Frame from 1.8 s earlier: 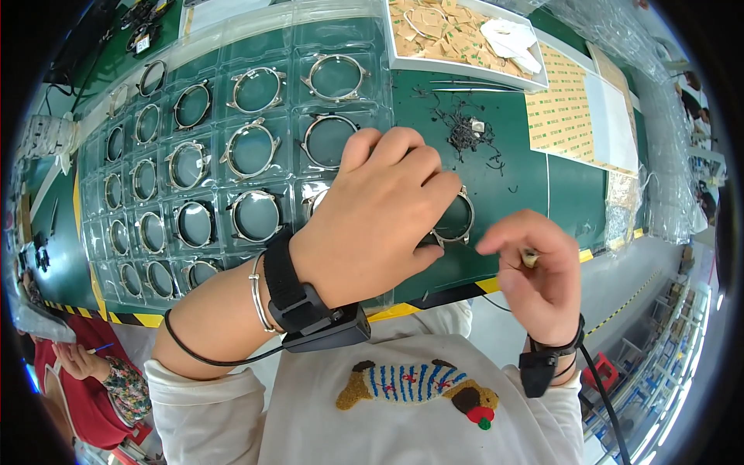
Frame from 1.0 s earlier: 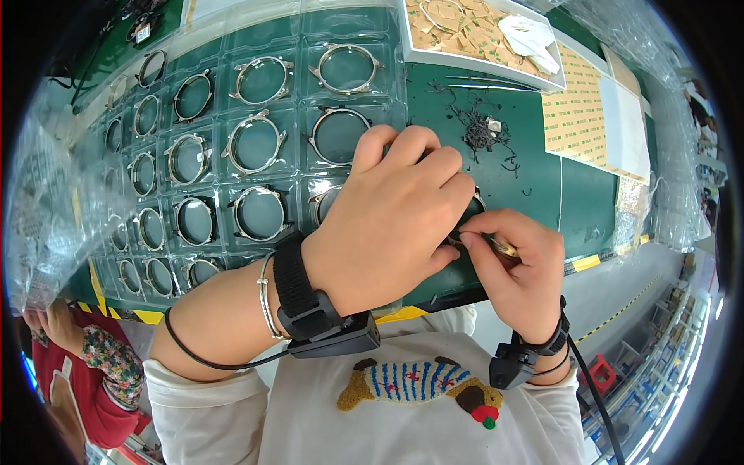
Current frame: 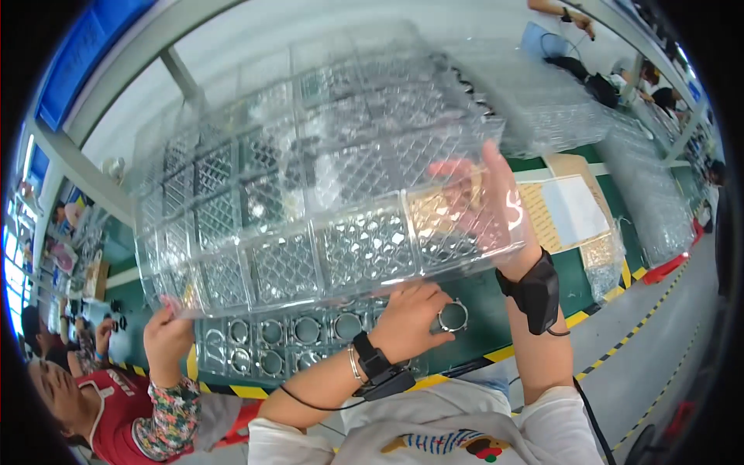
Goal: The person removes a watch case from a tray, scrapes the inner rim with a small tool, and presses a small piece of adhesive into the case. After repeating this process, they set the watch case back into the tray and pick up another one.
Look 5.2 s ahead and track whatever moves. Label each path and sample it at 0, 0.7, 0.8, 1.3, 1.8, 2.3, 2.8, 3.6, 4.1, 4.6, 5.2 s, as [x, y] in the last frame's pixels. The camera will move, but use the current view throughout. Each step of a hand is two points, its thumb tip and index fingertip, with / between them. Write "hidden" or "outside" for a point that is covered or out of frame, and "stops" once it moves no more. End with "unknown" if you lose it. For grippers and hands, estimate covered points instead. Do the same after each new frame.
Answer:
craft knife with yellowish handle: [561, 257] [607, 203] [596, 197] [570, 184] [571, 186] [574, 188] [487, 271] [493, 280] [458, 320] [447, 298] [459, 275]
empty clear plastic tray: [325, 186] [431, 144] [472, 120] [534, 97] stops
left hand: [447, 340]/[451, 304] [434, 319]/[436, 281] [435, 318]/[438, 282] [440, 322]/[443, 288] [439, 326]/[441, 293] [440, 328]/[443, 295] [423, 299]/[429, 275] [438, 309]/[444, 279] [419, 314]/[420, 301] [415, 309]/[418, 298] [409, 300]/[408, 294]
right hand: [478, 151]/[441, 169] [581, 194]/[572, 198] [606, 194]/[597, 196] [576, 131]/[572, 143] [560, 125]/[563, 145] [556, 176]/[557, 182] [473, 268]/[466, 260] [475, 278]/[467, 247] [433, 313]/[422, 300] [432, 306]/[416, 288] [431, 289]/[420, 262]

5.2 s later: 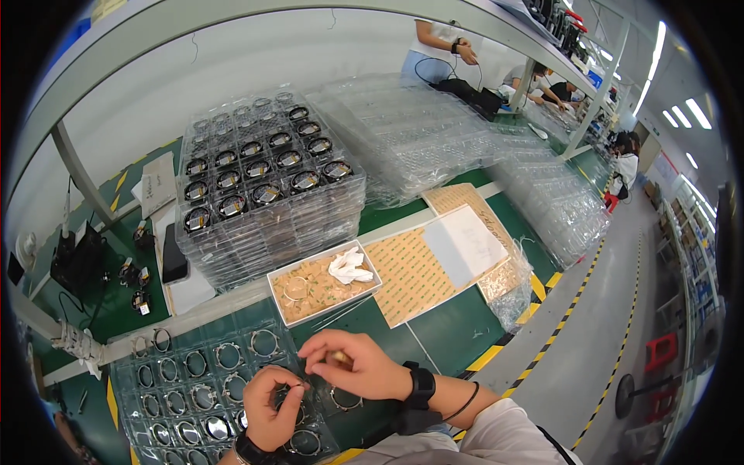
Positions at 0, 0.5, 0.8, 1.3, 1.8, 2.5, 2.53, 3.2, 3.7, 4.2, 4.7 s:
craft knife with yellowish handle: [341, 357] [327, 371] [319, 376] [312, 376] [323, 370] [331, 384] [332, 384] [337, 353] [342, 320] [346, 289] [370, 392]
left hand: [300, 388]/[296, 383] [291, 379]/[289, 373] [286, 374]/[280, 347] [278, 374]/[278, 333] [290, 379]/[298, 360] [289, 381]/[304, 376] [289, 381]/[304, 376] [290, 380]/[298, 376] [307, 390]/[308, 377] [340, 418]/[335, 381] [350, 416]/[338, 379]
right hand: [316, 375]/[297, 353] [308, 380]/[302, 371] [309, 379]/[301, 370] [304, 374]/[294, 363] [307, 371]/[314, 363] [306, 384]/[308, 375] [305, 385]/[307, 376] [313, 359]/[314, 350] [328, 338]/[333, 332] [341, 301]/[334, 293] [379, 392]/[368, 382]

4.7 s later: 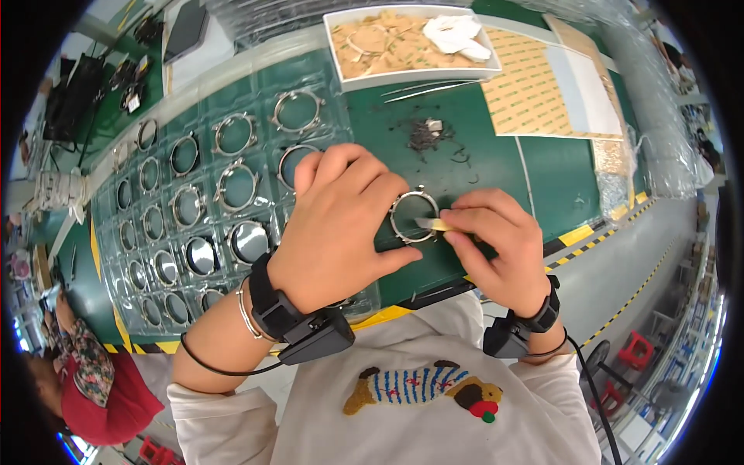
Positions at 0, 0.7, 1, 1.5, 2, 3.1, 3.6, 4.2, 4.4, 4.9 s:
craft knife with yellowish handle: [443, 224] [426, 236] [421, 229] [472, 172] [470, 165] [470, 161] [473, 169] [473, 179] [456, 201] [431, 237]
left hand: [401, 255]/[403, 192] [404, 262]/[405, 204] [405, 262]/[401, 206] [401, 246]/[393, 178] [395, 259]/[416, 194] [354, 173]/[369, 168] [357, 200]/[372, 175] [402, 254]/[410, 176] [403, 252]/[412, 177] [399, 253]/[415, 196]
right hand: [455, 228]/[446, 209] [445, 240]/[432, 228] [440, 234]/[429, 223] [474, 182]/[468, 161] [471, 170]/[466, 155] [473, 164]/[470, 154] [477, 174]/[473, 162] [471, 187]/[466, 170] [459, 205]/[454, 188] [443, 244]/[436, 225]

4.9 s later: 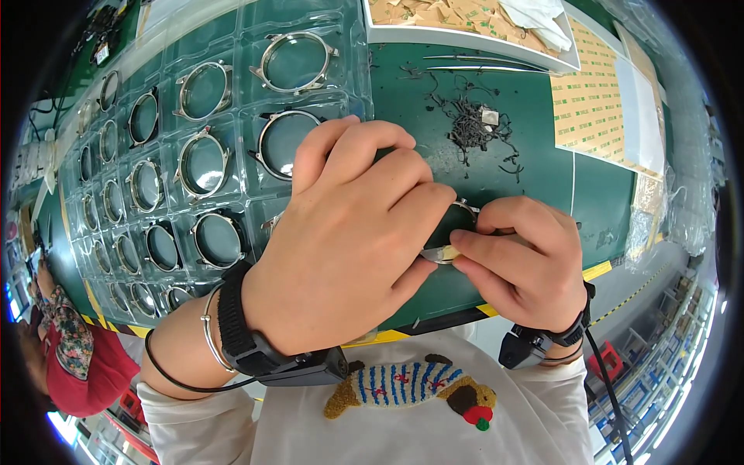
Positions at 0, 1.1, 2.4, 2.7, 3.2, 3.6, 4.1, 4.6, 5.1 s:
craft knife with yellowish handle: [451, 252] [569, 201] [495, 129] [498, 123] [488, 121] [489, 118] [490, 122] stops
silver watch case: [451, 231] [460, 200] [143, 58] stops
black watch case: [109, 90] [109, 90] [124, 88] [115, 90] [217, 24] [214, 32] [202, 23] stops
left hand: [408, 263]/[445, 202] [429, 231]/[444, 171] [111, 115]/[108, 99] [114, 112]/[110, 102] [207, 31]/[205, 30] [213, 50]/[214, 32] [169, 26]/[205, 12] [173, 26]/[209, 13] [232, 46]/[232, 18]
right hand: [463, 261]/[463, 241] [540, 200]/[550, 178] [483, 130]/[484, 120] [484, 124]/[485, 114] [478, 124]/[480, 110] [479, 123]/[481, 109] [477, 125]/[479, 114] [478, 129]/[479, 116] [481, 131]/[483, 118]

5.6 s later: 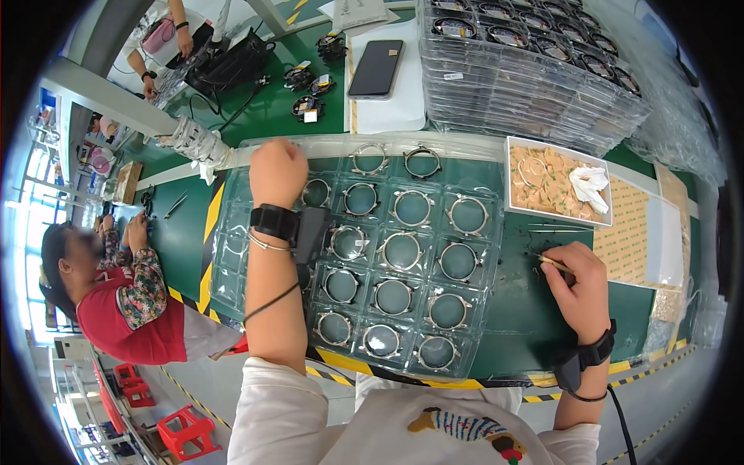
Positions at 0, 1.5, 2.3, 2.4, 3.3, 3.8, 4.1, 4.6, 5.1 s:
craft knife with yellowish handle: [555, 264] [552, 263] [576, 245] [574, 253] [591, 255] [547, 305] [544, 295] [518, 300] [516, 301]
silver watch case: hidden [411, 176] [487, 311] [502, 311] [529, 298] [515, 298] [516, 287] [508, 288] [509, 291]
left hand: [296, 155]/[288, 157] [386, 142]/[420, 160] [495, 326]/[518, 293] [498, 323]/[515, 284] [498, 313]/[523, 303] [496, 306]/[518, 278] [486, 309]/[521, 266] stops
right hand: [546, 266]/[549, 258] [547, 266]/[548, 257] [573, 251]/[574, 239] [571, 252]/[573, 242] [588, 251]/[589, 246] [547, 313]/[547, 299] [543, 303]/[544, 290] [525, 308]/[524, 297] [526, 308]/[522, 295]

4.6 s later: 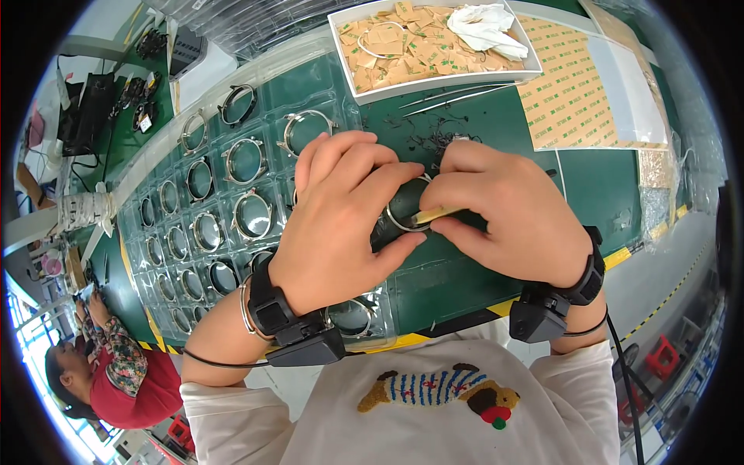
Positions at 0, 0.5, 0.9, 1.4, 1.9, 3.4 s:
craft knife with yellowish handle: [435, 213] [433, 215] [420, 201] [417, 205] [418, 196] [484, 184]
right hand: [449, 221]/[440, 209] [451, 221]/[437, 206] [436, 206]/[426, 193] [437, 209]/[429, 198] [437, 197]/[428, 189] [486, 180]/[488, 157]

